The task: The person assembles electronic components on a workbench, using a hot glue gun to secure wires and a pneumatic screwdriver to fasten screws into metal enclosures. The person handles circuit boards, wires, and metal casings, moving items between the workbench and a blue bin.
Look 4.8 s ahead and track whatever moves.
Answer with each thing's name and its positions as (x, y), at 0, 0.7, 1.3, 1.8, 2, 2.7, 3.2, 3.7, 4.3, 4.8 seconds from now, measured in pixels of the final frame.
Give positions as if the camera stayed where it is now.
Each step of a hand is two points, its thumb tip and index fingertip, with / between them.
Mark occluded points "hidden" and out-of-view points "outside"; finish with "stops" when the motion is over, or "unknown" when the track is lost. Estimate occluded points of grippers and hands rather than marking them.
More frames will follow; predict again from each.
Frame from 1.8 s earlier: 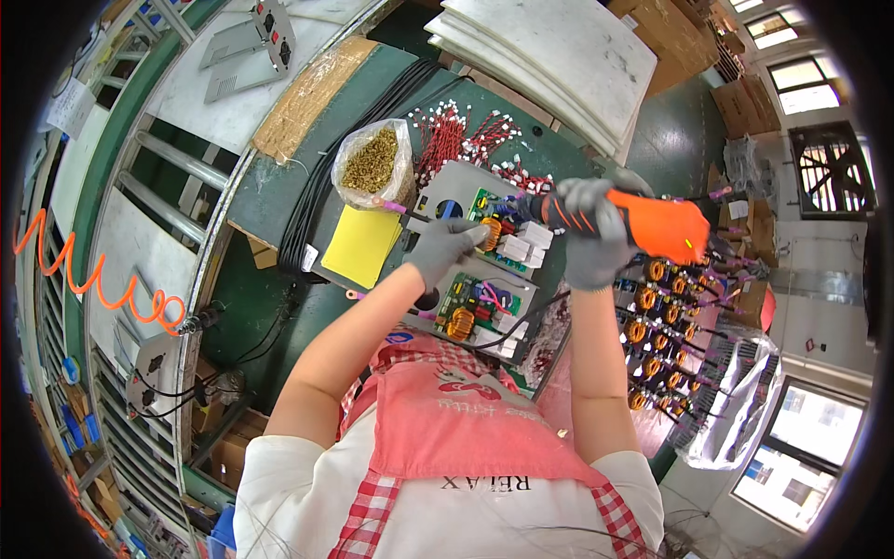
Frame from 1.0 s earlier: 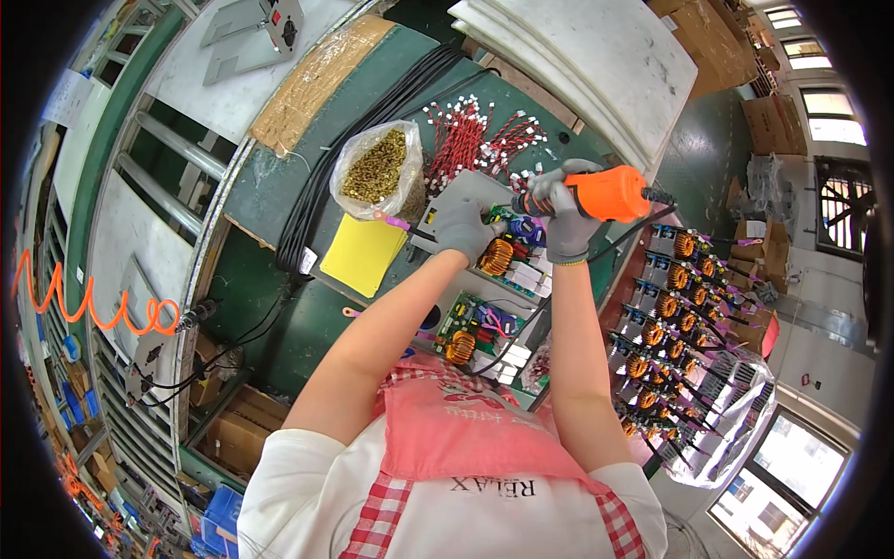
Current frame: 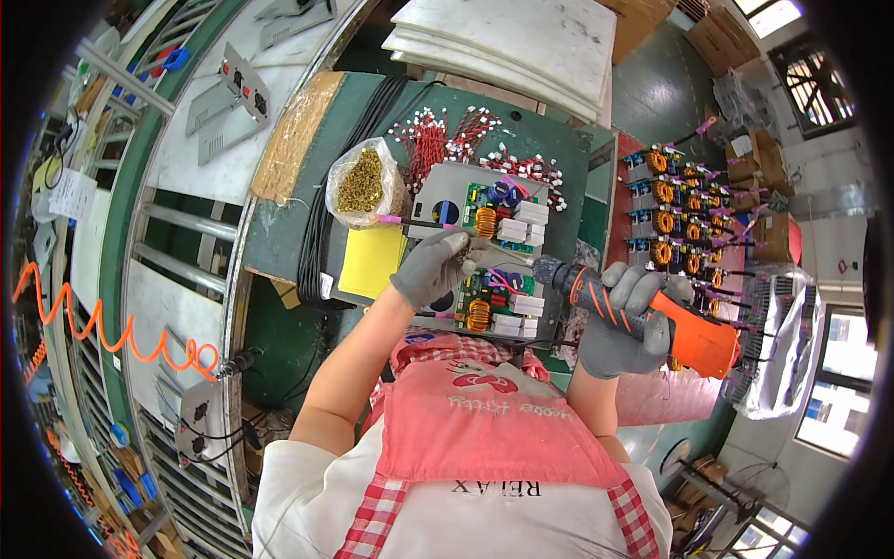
orange electric screwdriver: (645, 316) (642, 335) (613, 274) (610, 268) (609, 259) (597, 235) (596, 300) (571, 257) (532, 218) (507, 193)
left hand: (461, 234)/(476, 232) (478, 254)/(490, 258) (457, 272)/(468, 266) (457, 261)/(466, 263) (457, 262)/(468, 268) (455, 265)/(466, 266) (448, 256)/(461, 265) (447, 255)/(461, 267) (424, 272)/(437, 265) (434, 268)/(443, 268)
right hand: (656, 323)/(681, 278) (645, 337)/(671, 304) (597, 258)/(618, 241) (589, 253)/(609, 235) (587, 244)/(604, 228) (570, 234)/(583, 210) (584, 318)/(602, 264) (552, 260)/(569, 213) (510, 214)/(517, 187) (475, 207)/(475, 183)

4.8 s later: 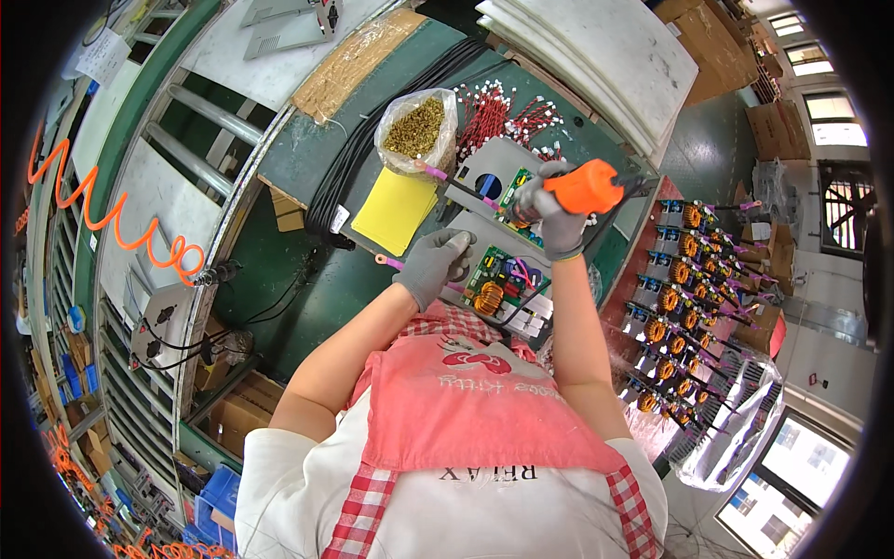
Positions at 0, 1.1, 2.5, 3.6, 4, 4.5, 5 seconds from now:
orange electric screwdriver: (570, 193) (649, 392) (662, 235) (610, 343) (541, 320) stops
left hand: (464, 238)/(471, 241) (518, 276)/(524, 288) (449, 205)/(442, 222) (387, 130)/(399, 131) (370, 160)/(382, 153) (399, 270)/(404, 271) (420, 273)/(420, 275)
right hand: (534, 194)/(543, 172) (630, 396)/(664, 365) (645, 214)/(662, 206) (637, 353)/(630, 332) (549, 343)/(535, 326) (427, 270)/(437, 269) (432, 260)/(440, 269)

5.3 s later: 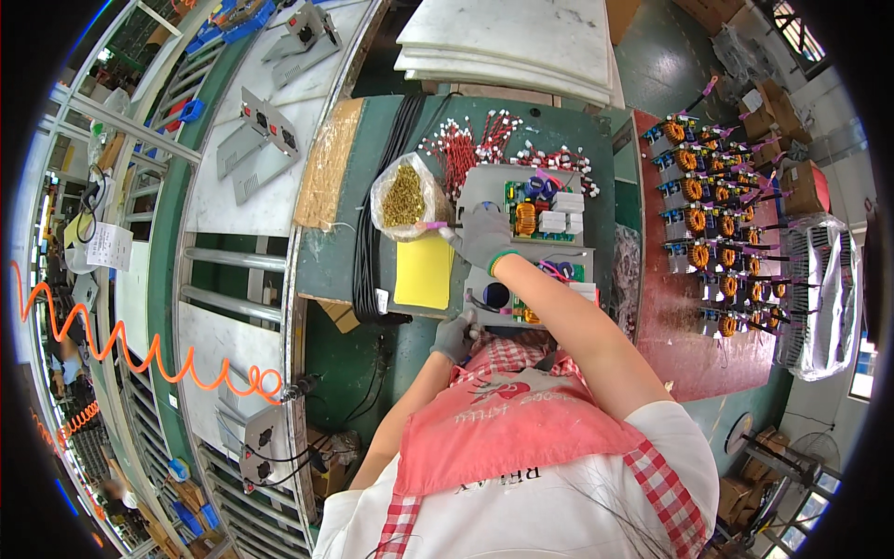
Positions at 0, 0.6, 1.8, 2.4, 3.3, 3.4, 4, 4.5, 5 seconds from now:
red wires with white connectors: hidden hidden (451, 146) (440, 151) (451, 125) (506, 142) (474, 256) (432, 282) (424, 308)
twisted red wires with white connectors: hidden hidden (548, 164) (551, 171) (626, 172) (608, 183) (497, 230) (495, 267) (466, 318)
left hand: (470, 311)/(471, 313) (464, 310)/(469, 314) (452, 161)/(453, 154) (448, 164)/(433, 162) (464, 130)/(457, 137) (519, 156)/(517, 157) (499, 259)/(505, 273) (447, 279)/(464, 291) (436, 302)/(451, 313)
right hand: (448, 233)/(469, 227) (455, 218)/(468, 224) (558, 171)/(554, 156) (560, 174)/(554, 170) (641, 154)/(632, 143) (621, 167)/(609, 154) (512, 234)/(504, 226) (500, 230)/(490, 223) (525, 203)/(525, 201)

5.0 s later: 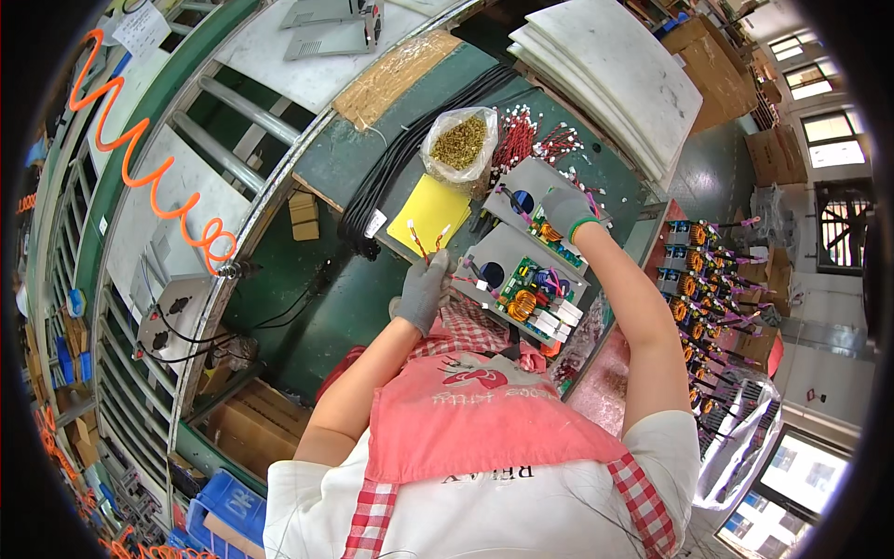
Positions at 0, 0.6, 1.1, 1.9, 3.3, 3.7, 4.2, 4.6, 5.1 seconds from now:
red wires with white connectors: (427, 250) (421, 247) (419, 244) (427, 246) (375, 291) (364, 291) (359, 298) (407, 301) (384, 301)
twisted red wires with white connectors: (465, 281) (461, 274) (459, 269) (463, 263) hidden hidden (425, 324) (440, 315) hidden
left hand: (443, 250)/(449, 269) (436, 249)/(444, 265) (435, 245)/(441, 262) (439, 248)/(455, 259) (399, 302)/(408, 310) (389, 303)/(400, 309) (379, 293)/(389, 297) (419, 315)/(434, 320) (403, 318)/(412, 322)
right hand: (555, 212)/(554, 211) (556, 214)/(554, 212) (547, 216)/(545, 209) (480, 268)/(473, 249) (525, 288)/(525, 282) (515, 287)/(516, 278) (461, 322)/(463, 305) (478, 305)/(471, 290) (525, 294)/(522, 291)

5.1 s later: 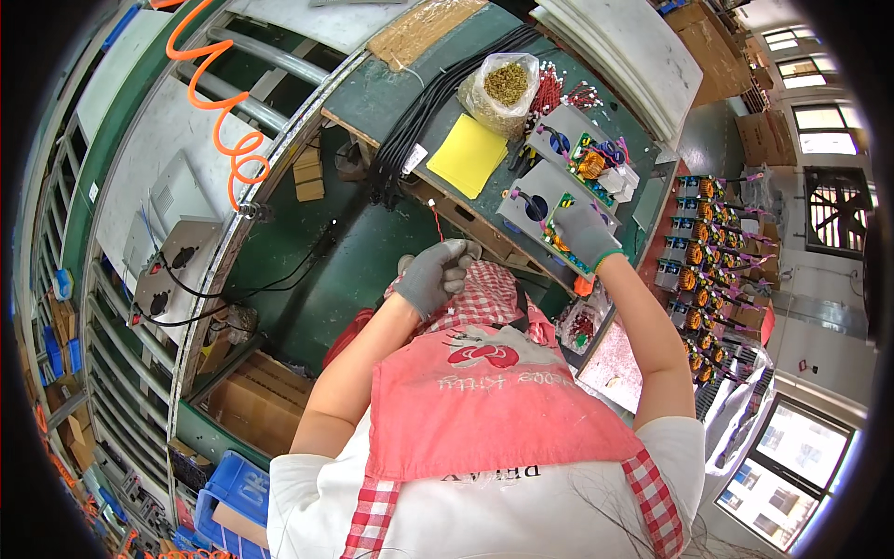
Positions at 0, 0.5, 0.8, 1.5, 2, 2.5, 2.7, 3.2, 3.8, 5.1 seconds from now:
red wires with white connectors: (439, 226) (430, 227) (480, 218) (471, 225) (463, 221) (478, 220) (489, 214) (520, 201) (569, 140) hidden
left hand: (460, 243)/(469, 248) (456, 241)/(466, 247) (495, 237)/(501, 250) (488, 245)/(494, 249) (483, 244)/(490, 248) (494, 244)/(498, 250) (505, 242)/(508, 248) (528, 224)/(535, 226) (533, 217)/(526, 206) (513, 231)/(509, 229)
right hand: (566, 227)/(562, 226) (549, 231)/(554, 225) (513, 241)/(514, 235) (559, 229)/(561, 226) (553, 232)/(557, 229) (547, 229)/(550, 226) (510, 207)/(511, 202) (527, 187)/(524, 173) (581, 130)/(575, 118) (571, 164)/(566, 156)

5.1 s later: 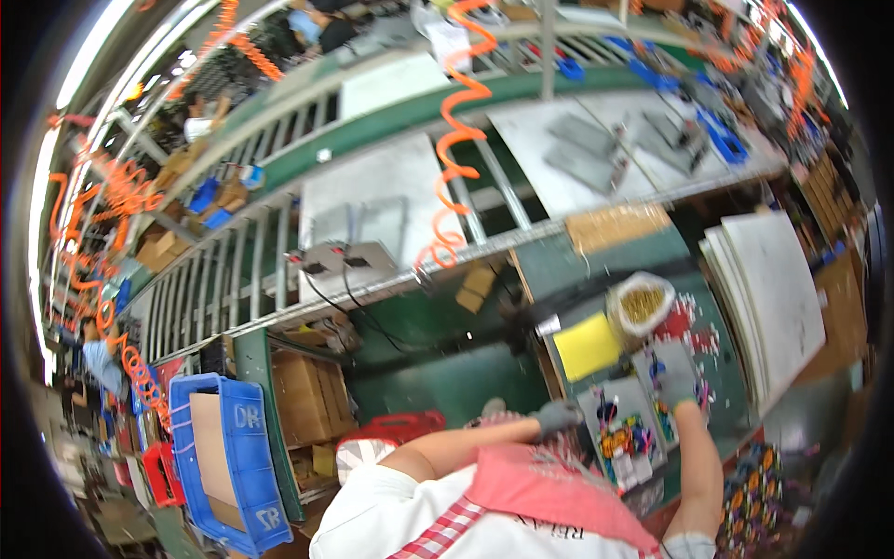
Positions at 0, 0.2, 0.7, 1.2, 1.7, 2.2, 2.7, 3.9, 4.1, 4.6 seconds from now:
circuit board on gray metal plate: (668, 387) (662, 381) (662, 381) (671, 377) (660, 353) (368, 286) (350, 178) (327, 180) stops
circuit board on gray metal plate: (622, 430) (619, 424) (611, 421) (632, 418) (441, 373) (294, 404) (282, 385) (285, 191) (290, 224) (280, 209)
left hand: (580, 419)/(580, 417) (586, 434)/(585, 439) (578, 449)/(575, 453) (606, 440)/(605, 441) (449, 389)/(453, 386) (312, 414)/(312, 407) (304, 405)/(303, 397) (301, 281)/(310, 264) (302, 281)/(299, 267) (298, 249)/(297, 229)
right hand: (659, 389)/(659, 381) (676, 371)/(679, 363) (702, 402)/(698, 402) (705, 395)/(705, 394) (691, 345)/(709, 337) (379, 239)/(371, 207) (342, 176)/(342, 173) (300, 192)/(302, 189) (306, 233)/(307, 230) (314, 209)/(322, 196)

